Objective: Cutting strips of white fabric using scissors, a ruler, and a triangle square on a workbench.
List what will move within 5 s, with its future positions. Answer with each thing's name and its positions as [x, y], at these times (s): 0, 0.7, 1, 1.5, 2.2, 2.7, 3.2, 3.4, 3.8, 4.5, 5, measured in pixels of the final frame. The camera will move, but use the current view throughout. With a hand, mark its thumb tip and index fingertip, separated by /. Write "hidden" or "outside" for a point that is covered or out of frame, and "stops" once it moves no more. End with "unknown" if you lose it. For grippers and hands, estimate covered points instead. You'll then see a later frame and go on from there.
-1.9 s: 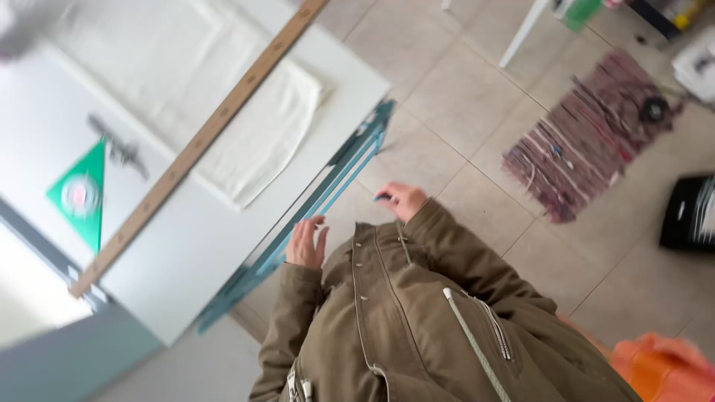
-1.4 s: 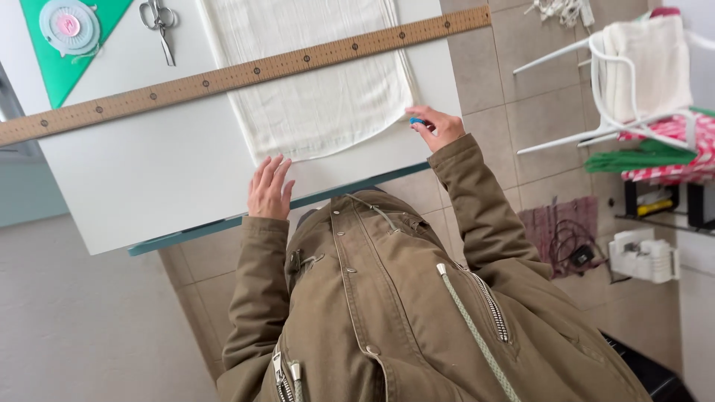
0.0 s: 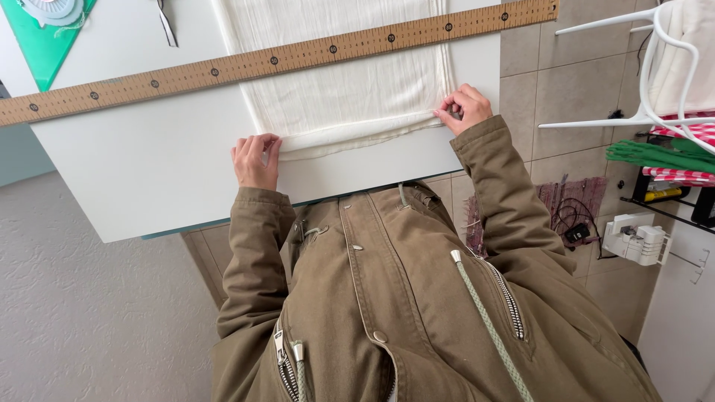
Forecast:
folded white fabric: [344, 76] [339, 78] [339, 81] [340, 77] [341, 72] [334, 12] outside outside outside [348, 31] [343, 45]
left hand: [280, 140]/[276, 139] [294, 151]/[305, 141] [306, 147]/[305, 141] [316, 145]/[314, 139] [316, 143]/[318, 141] [305, 147]/[303, 129] [282, 158]/[293, 143] [281, 158]/[292, 146] [299, 152]/[287, 128] [295, 151]/[293, 131] [294, 151]/[296, 136]
right hand: [435, 112]/[444, 110] [359, 151]/[358, 146] [339, 145]/[340, 139] [340, 141]/[341, 138] [342, 144]/[341, 139] [351, 144]/[350, 115] [410, 130]/[420, 115] [408, 127]/[427, 120] [425, 104]/[433, 113] [433, 108]/[433, 98] [454, 105]/[452, 91]

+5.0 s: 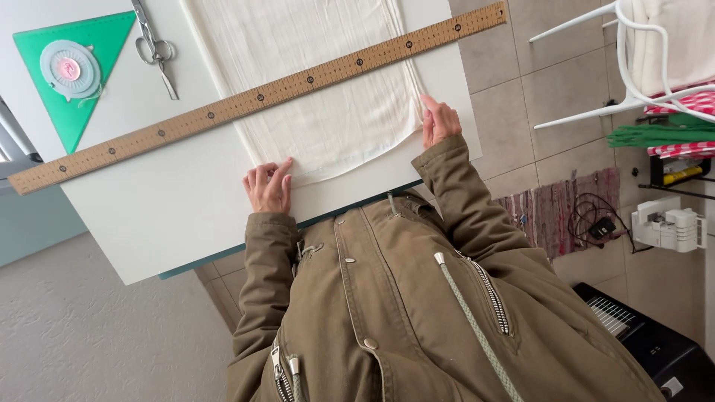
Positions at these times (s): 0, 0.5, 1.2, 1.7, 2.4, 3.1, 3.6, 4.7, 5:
folded white fabric: [308, 65] [318, 100] [316, 96] [318, 97] [314, 96] [301, 53] [301, 53] [301, 53] [341, 113]
metal scissors: [152, 42] [152, 42] [152, 42] [152, 42] [152, 42] [147, 13] [147, 24] [469, 127] [457, 141]
left hand: [289, 173]/[289, 160] [252, 181]/[250, 161] [255, 188]/[265, 172] [258, 180]/[272, 177] [262, 186]/[257, 161] [176, 50]/[142, 32] [154, 65]/[139, 47] [398, 161]/[395, 152] [396, 139]/[402, 139]
right hand: [428, 110]/[423, 97] [420, 108]/[414, 113] [431, 105]/[422, 116] [422, 107]/[420, 112] [418, 108]/[418, 103] [385, 49]/[381, 31] [436, 146]/[436, 136] [468, 139]/[457, 147] [483, 136]/[458, 140]

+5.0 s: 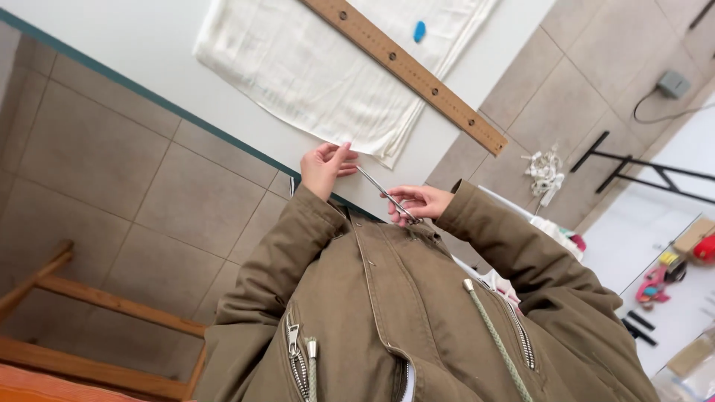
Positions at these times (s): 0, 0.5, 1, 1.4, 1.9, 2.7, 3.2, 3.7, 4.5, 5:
folded white fabric: [330, 67] [333, 66] [332, 65] [332, 63] [333, 59] [333, 56] [338, 54] [341, 52] [340, 58] [340, 58]
metal scissors: [388, 195] [375, 172] [377, 169] [369, 165] [358, 159] [344, 151] [337, 148] [335, 147] [381, 139] [387, 141]
left hand: [346, 144]/[349, 149] [342, 148]/[346, 153] [343, 149]/[348, 153] [344, 151]/[350, 154] [343, 151]/[350, 154] [342, 153]/[346, 156] [343, 154]/[345, 157] [340, 154]/[343, 157] [305, 146]/[304, 151] [317, 121]/[291, 71]
right hand: [403, 212]/[385, 196] [377, 193]/[386, 192] [380, 196]/[397, 192] [372, 191]/[390, 187] [362, 185]/[384, 181] [350, 175]/[374, 173] [342, 171]/[367, 171] [341, 168]/[357, 173] [383, 165]/[386, 150] [380, 164]/[384, 148]

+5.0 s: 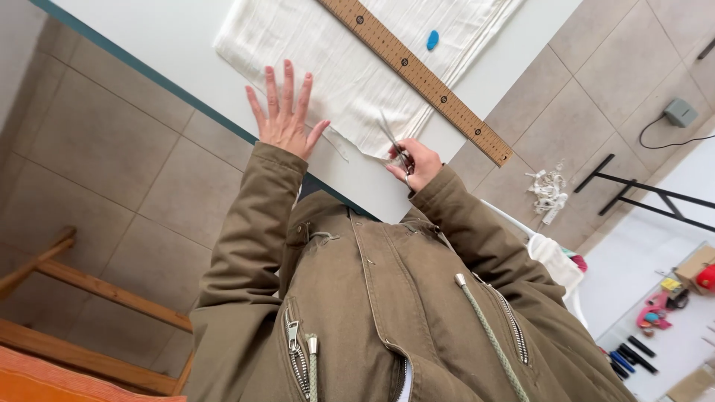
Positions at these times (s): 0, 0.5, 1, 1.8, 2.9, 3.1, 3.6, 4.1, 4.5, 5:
folded white fabric: [357, 61] [357, 61] [347, 55] [351, 51] [353, 48] stops
metal scissors: [397, 146] [401, 160] [360, 148] [350, 141] [332, 127] [331, 124] [323, 119] [316, 112] [305, 103] [291, 94]
narrow white fabric strip: [325, 135] [323, 130] [321, 125] [322, 132] [320, 131] [321, 132] [319, 130] [316, 128] [313, 124] [310, 122]
left hand: [330, 124]/[308, 74] [348, 162]/[339, 143] [313, 137]/[311, 128] [326, 152]/[324, 145] [323, 158]/[322, 152] [323, 158]/[321, 152] [320, 161]/[318, 156] [320, 163]/[315, 158] [318, 166]/[312, 163] [318, 167]/[312, 165]
right hand: [388, 169]/[393, 154] [394, 186]/[396, 175] [357, 169]/[359, 169] [346, 165]/[356, 165] [325, 149]/[338, 150] [326, 148]/[339, 148] [321, 143]/[332, 142] [312, 136]/[324, 135] [301, 127]/[312, 127] [285, 116]/[299, 116]

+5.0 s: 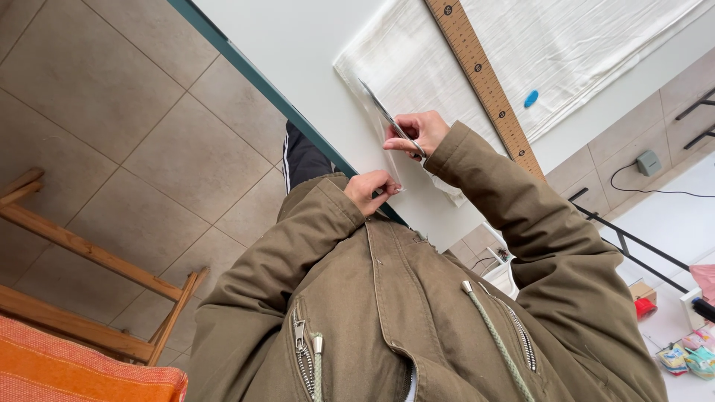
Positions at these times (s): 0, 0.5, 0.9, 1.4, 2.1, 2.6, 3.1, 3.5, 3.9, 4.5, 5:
folded white fabric: [458, 84] [456, 81] [456, 80] [456, 81] [455, 107] [455, 107] [455, 107] [455, 107] [455, 107] [466, 113] [459, 110]
metal scissors: [394, 124] [384, 111] [376, 101] [373, 98] [478, 151] [460, 178] [493, 219] [488, 239] [452, 190] [462, 168] [474, 161]
narrow white fabric strip: [378, 136] [373, 131] [369, 128] [368, 128] [261, 21] [276, 25] stops
left hand: [390, 191]/[388, 190] [388, 192]/[386, 190] [391, 193]/[386, 192] [393, 195]/[387, 192] [226, 8]/outside [384, 85]/[377, 32] [427, 199]/[446, 163] [435, 235]/[456, 225] [410, 201]/[425, 196] [365, 105]/[389, 86] [340, 76]/[359, 63]
right hand: [385, 146]/[394, 146] [374, 135]/[384, 136] [367, 125]/[378, 126] [363, 124]/[376, 123] [462, 170]/[465, 156] [449, 196]/[458, 187] [478, 230]/[487, 219] [473, 251]/[481, 242] [445, 200]/[461, 191] [453, 180]/[462, 175] [458, 175]/[473, 170]

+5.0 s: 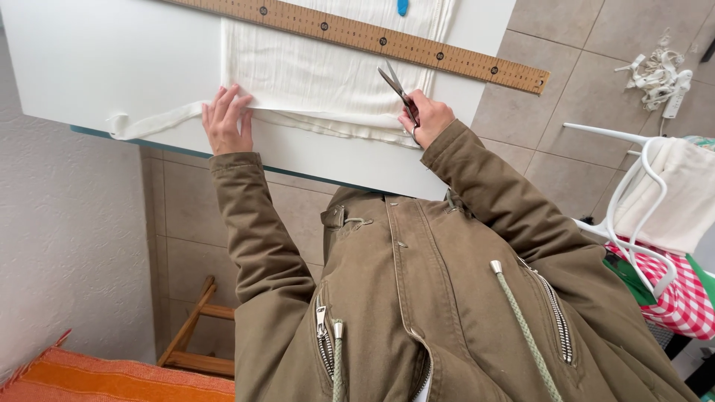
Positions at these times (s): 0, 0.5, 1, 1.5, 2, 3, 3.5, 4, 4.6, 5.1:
folded white fabric: [333, 69] [334, 67] [334, 68] outside stops
blue tailor's chalk: [402, 6] [402, 6] [402, 6] [402, 6] [402, 6] [411, 68] [393, 99] [372, 90] [364, 89] [384, 108]
metal scissors: [403, 96] [407, 78] [393, 120] [455, 24] outside outside stops
left hand: [246, 112]/[247, 95] [232, 90]/[233, 87] [221, 108]/[235, 102] [315, 119]/[291, 76] [365, 160]/[355, 123] outside outside outside outside outside
right hand: [399, 118]/[409, 104] [404, 101]/[412, 87] [403, 136]/[402, 124] [446, 60]/[462, 31] outside [406, 68]/[412, 58] [393, 100]/[398, 93] [371, 95]/[379, 88] [365, 89]/[371, 84] [383, 107]/[390, 105]

